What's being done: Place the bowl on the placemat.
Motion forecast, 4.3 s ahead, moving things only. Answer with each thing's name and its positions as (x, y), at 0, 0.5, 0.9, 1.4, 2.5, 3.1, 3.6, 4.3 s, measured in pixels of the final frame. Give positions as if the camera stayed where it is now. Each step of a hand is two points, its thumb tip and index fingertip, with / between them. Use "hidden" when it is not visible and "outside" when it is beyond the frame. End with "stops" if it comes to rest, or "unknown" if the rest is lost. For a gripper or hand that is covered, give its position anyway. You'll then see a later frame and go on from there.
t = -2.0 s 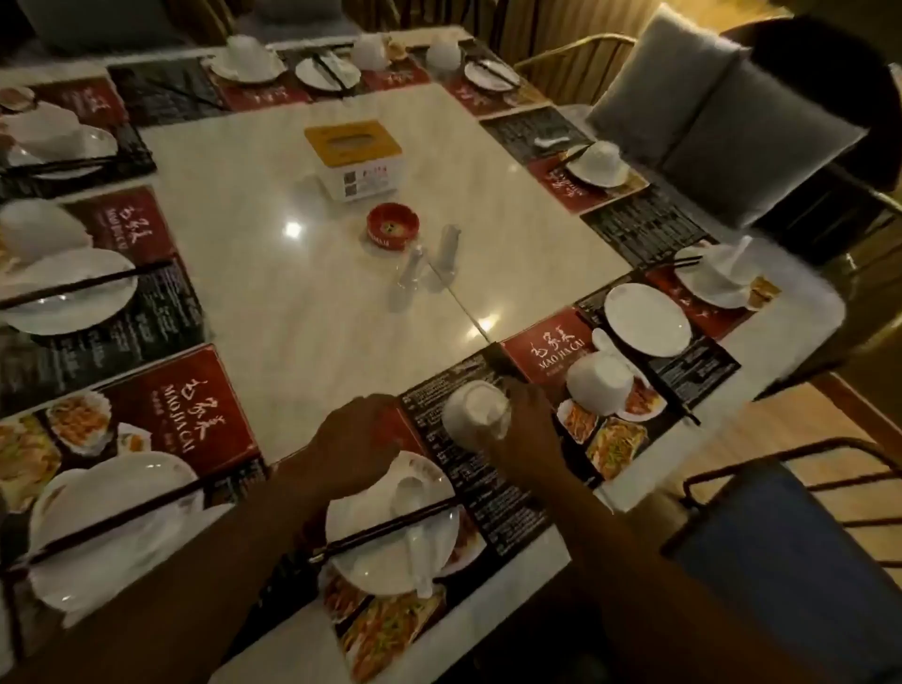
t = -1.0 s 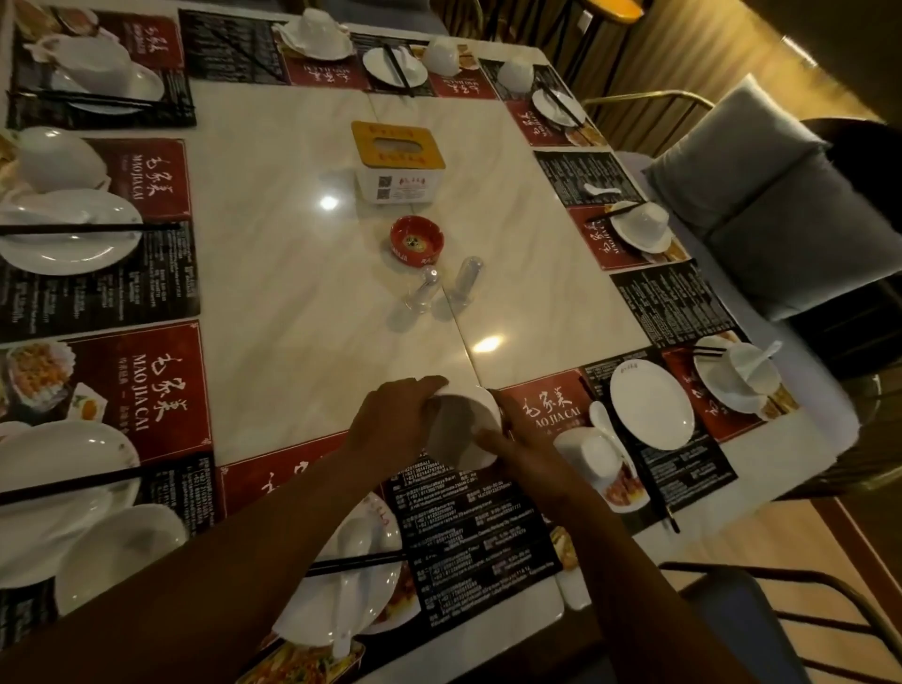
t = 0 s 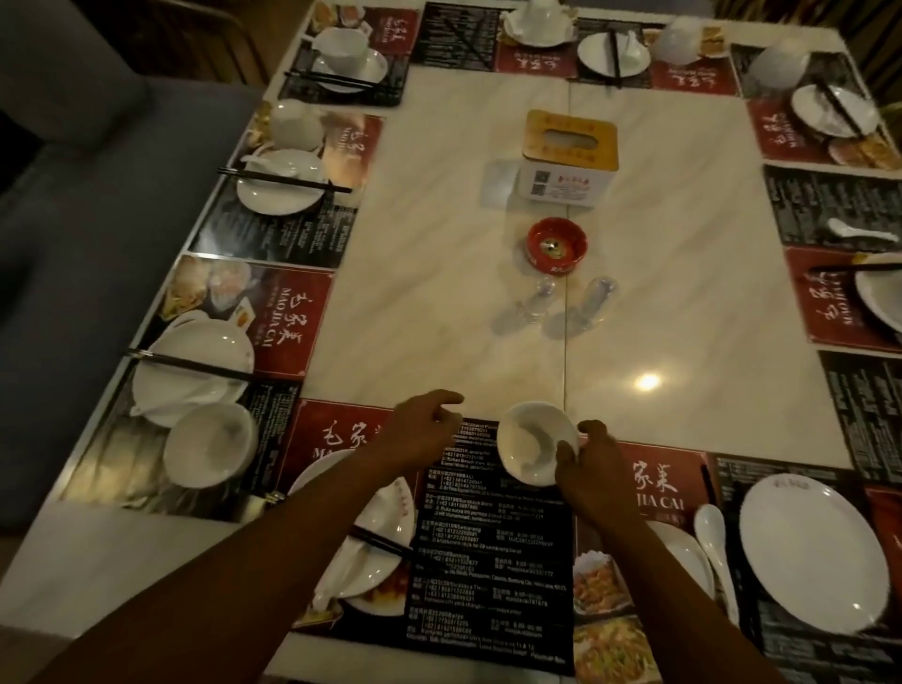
white ceramic spoon: (352, 553) (352, 553) (352, 553) (352, 553) (352, 553) (352, 553) (352, 523) (521, 469)
black chopstick: (364, 533) (364, 533) (368, 524) (352, 445) (430, 569) (416, 566) stops
black chopstick: (362, 539) (362, 539) (371, 536) (338, 524) (485, 584) (463, 593) stops
left hand: (459, 413)/(464, 398) (324, 489)/(337, 474) (325, 513)/(347, 508) (305, 482)/(309, 472) (440, 557)/(430, 570) (349, 495)/(346, 492) (297, 496)/(297, 480) (344, 473)/(347, 455)
right hand: (562, 443)/(576, 430) (409, 530)/(406, 529) (391, 590)/(384, 593) (308, 543)/(320, 513) (470, 558)/(477, 543) (418, 533)/(421, 528) (324, 550)/(360, 519) (533, 496)/(544, 476)

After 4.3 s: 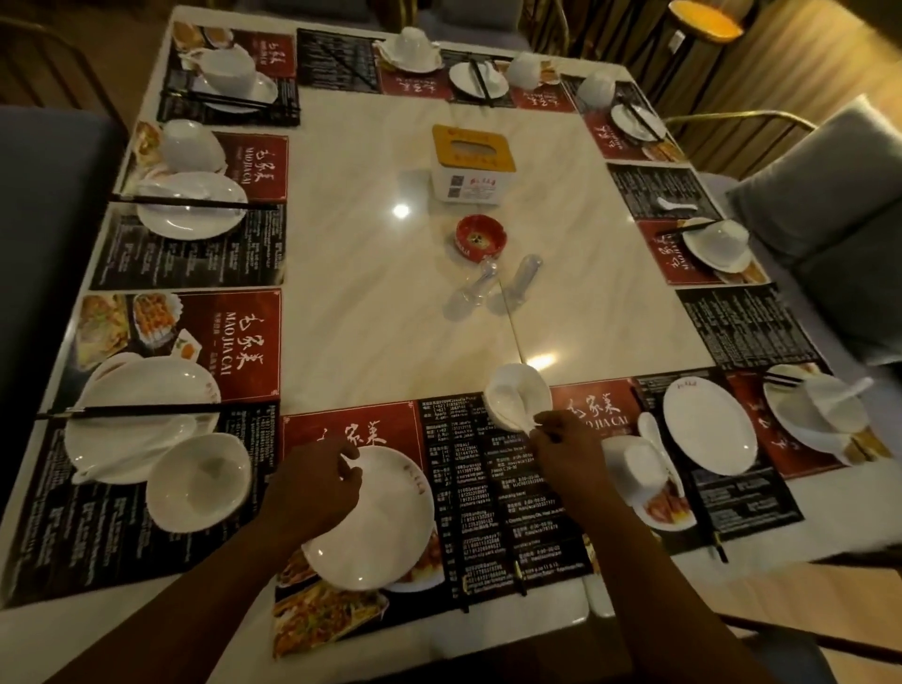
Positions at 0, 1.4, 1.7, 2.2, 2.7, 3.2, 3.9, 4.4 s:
white ceramic spoon: (519, 416) (512, 470) stops
white plate: (368, 518) (369, 517) (373, 523) (366, 552) (365, 536) stops
black chopstick: (455, 525) (455, 525) (455, 525) hidden hidden hidden (445, 514) (358, 528)
left hand: (361, 468)/(358, 452) (338, 465)/(350, 440) (319, 511)/(340, 467) (306, 547)/(302, 528) (304, 534)/(303, 513) (303, 531)/(304, 509) (426, 486)/(424, 483) (361, 504)/(350, 494)
right hand: (533, 435)/(537, 417) (410, 544)/(422, 524) (438, 511)/(435, 496) (424, 508)/(421, 490) (426, 505)/(419, 479) (425, 507)/(420, 481) (446, 518)/(448, 511) (491, 505)/(491, 491)

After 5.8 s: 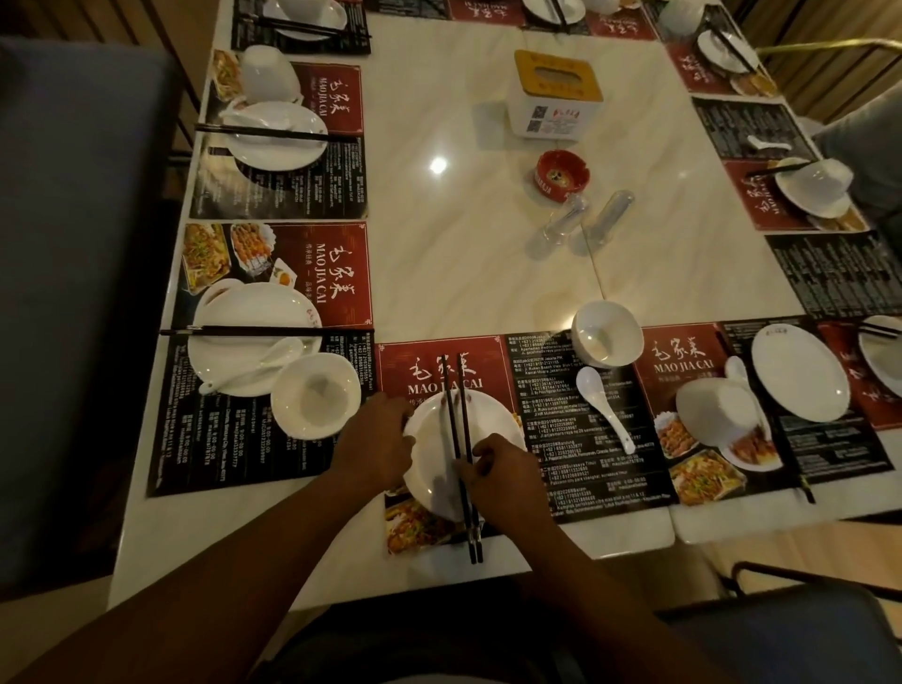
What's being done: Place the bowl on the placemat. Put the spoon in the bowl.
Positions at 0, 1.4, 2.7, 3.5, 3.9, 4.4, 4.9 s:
small white bowl: (607, 334) (607, 334) (607, 334) (607, 334) (606, 334) (582, 369) (571, 407)
white ceramic spoon: (603, 405) (603, 405) (584, 404) (612, 352) (573, 422) stops
left hand: (417, 440)/(414, 414) (417, 429)/(417, 412) (551, 357)/(548, 341) (564, 342)/(564, 330) (585, 330)/(572, 318) (548, 372)/(558, 354) (538, 434)/(553, 404)
right hand: (457, 458)/(473, 449) (473, 458)/(486, 446) (603, 431)/(607, 410) (623, 355)/(646, 357) (640, 316)/(637, 312) (614, 361)/(603, 350) (602, 400)/(590, 387)

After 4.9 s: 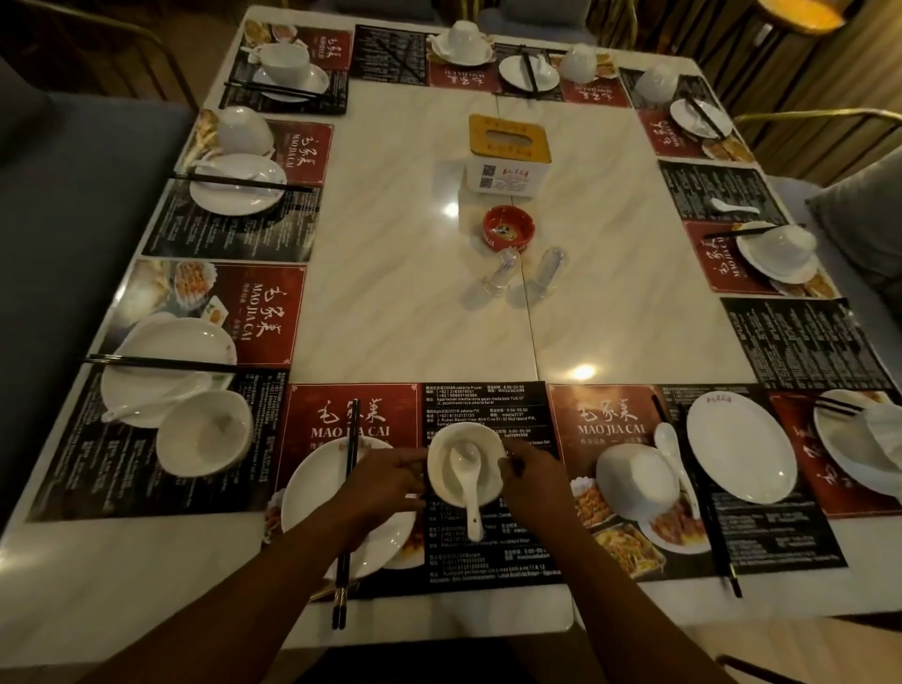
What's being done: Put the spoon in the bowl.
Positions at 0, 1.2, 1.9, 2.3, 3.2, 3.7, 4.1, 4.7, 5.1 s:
small white bowl: (637, 481) (637, 481) (637, 481) (637, 481) (637, 481) (637, 481) (637, 481) (625, 482) (616, 422)
left hand: (420, 491)/(442, 460) (287, 517)/(284, 494) (284, 509)/(279, 493) (389, 469)/(398, 447) (434, 484)/(444, 454) (523, 414)/(542, 403) (625, 429)/(621, 413) (622, 485)/(638, 457) (600, 426)/(599, 388)
right hand: (502, 459)/(493, 445) (407, 532)/(407, 535) (403, 549)/(401, 563) (512, 468)/(517, 458) (509, 469)/(509, 455) (657, 444)/(654, 438) (711, 440)/(707, 426) (650, 522)/(608, 451) (631, 416)/(622, 395)

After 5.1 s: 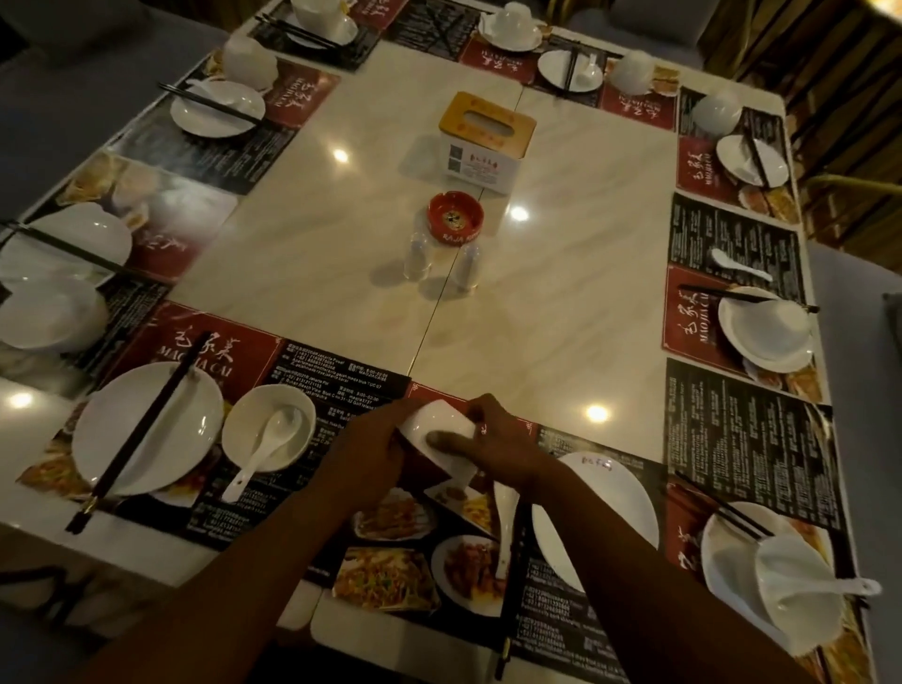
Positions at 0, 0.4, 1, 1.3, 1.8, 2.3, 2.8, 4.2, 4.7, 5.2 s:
small white bowl: (440, 440) (440, 406) (445, 403) stops
white ceramic spoon: (506, 519) (506, 519) (506, 519) (506, 519) (506, 519) (532, 525) (604, 631) stops
white plate: (599, 522) (599, 522) (599, 522) (599, 522) (599, 522) (599, 522) (590, 519) (444, 531) stops
left hand: (413, 437)/(428, 396) (411, 390)/(412, 372) (420, 380)/(419, 364) (441, 366)/(443, 355) (508, 484)/(496, 484) (520, 496)/(522, 498) (543, 526)/(535, 499) (389, 499)/(387, 493) stops
right hand: (430, 433)/(460, 414) (467, 388)/(467, 378) (474, 390)/(475, 397) (547, 432)/(544, 429) (612, 524)/(607, 521) (542, 557)/(543, 543) (626, 644)/(606, 629) (509, 547)/(512, 541) stops

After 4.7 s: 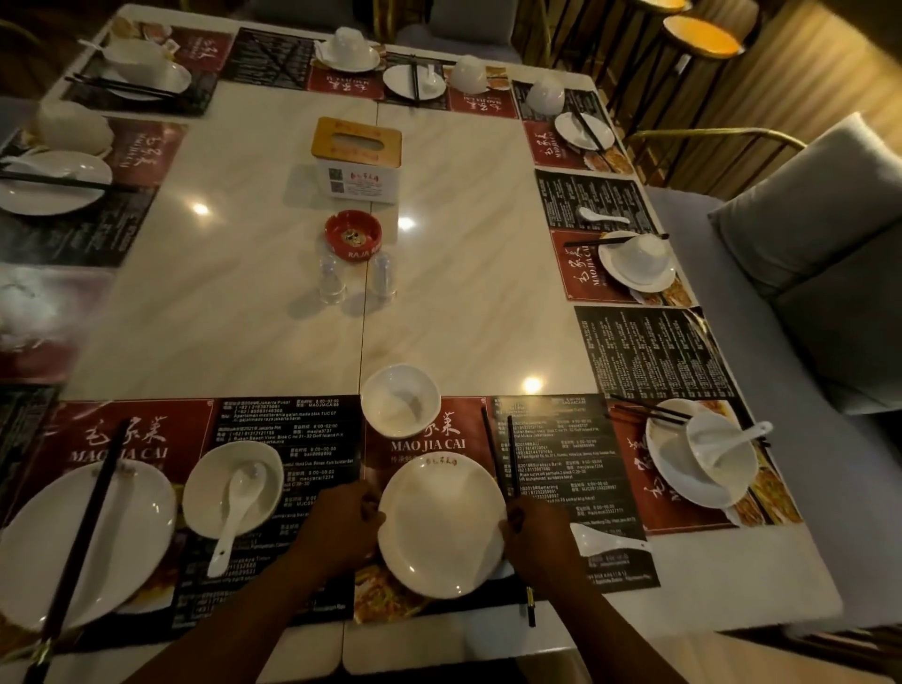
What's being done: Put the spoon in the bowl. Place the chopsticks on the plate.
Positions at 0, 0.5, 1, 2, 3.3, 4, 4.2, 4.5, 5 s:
small white bowl: (400, 401) (400, 401) (400, 401) (400, 401) (400, 401) (399, 400) (399, 401) (450, 363) (553, 431)
black chopstick: (505, 508) (505, 508) (505, 508) (491, 488) (439, 532) stops
black chopstick: (519, 511) (519, 511) (519, 511) (519, 488) (452, 531) stops
left hand: (379, 514)/(381, 509) (378, 515)/(379, 507) (380, 514)/(381, 506) (498, 478)/(508, 459) (443, 516)/(439, 511) (364, 459)/(363, 451) (359, 458)/(356, 445) (377, 454)/(373, 443) (395, 447)/(401, 442)
right hand: (503, 517)/(504, 514) (501, 516)/(503, 511) (504, 518)/(504, 516) (500, 440)/(500, 445) (451, 507)/(454, 507) (423, 383)/(435, 389) (428, 385)/(435, 390) (484, 356)/(487, 368) (585, 428)/(585, 437)

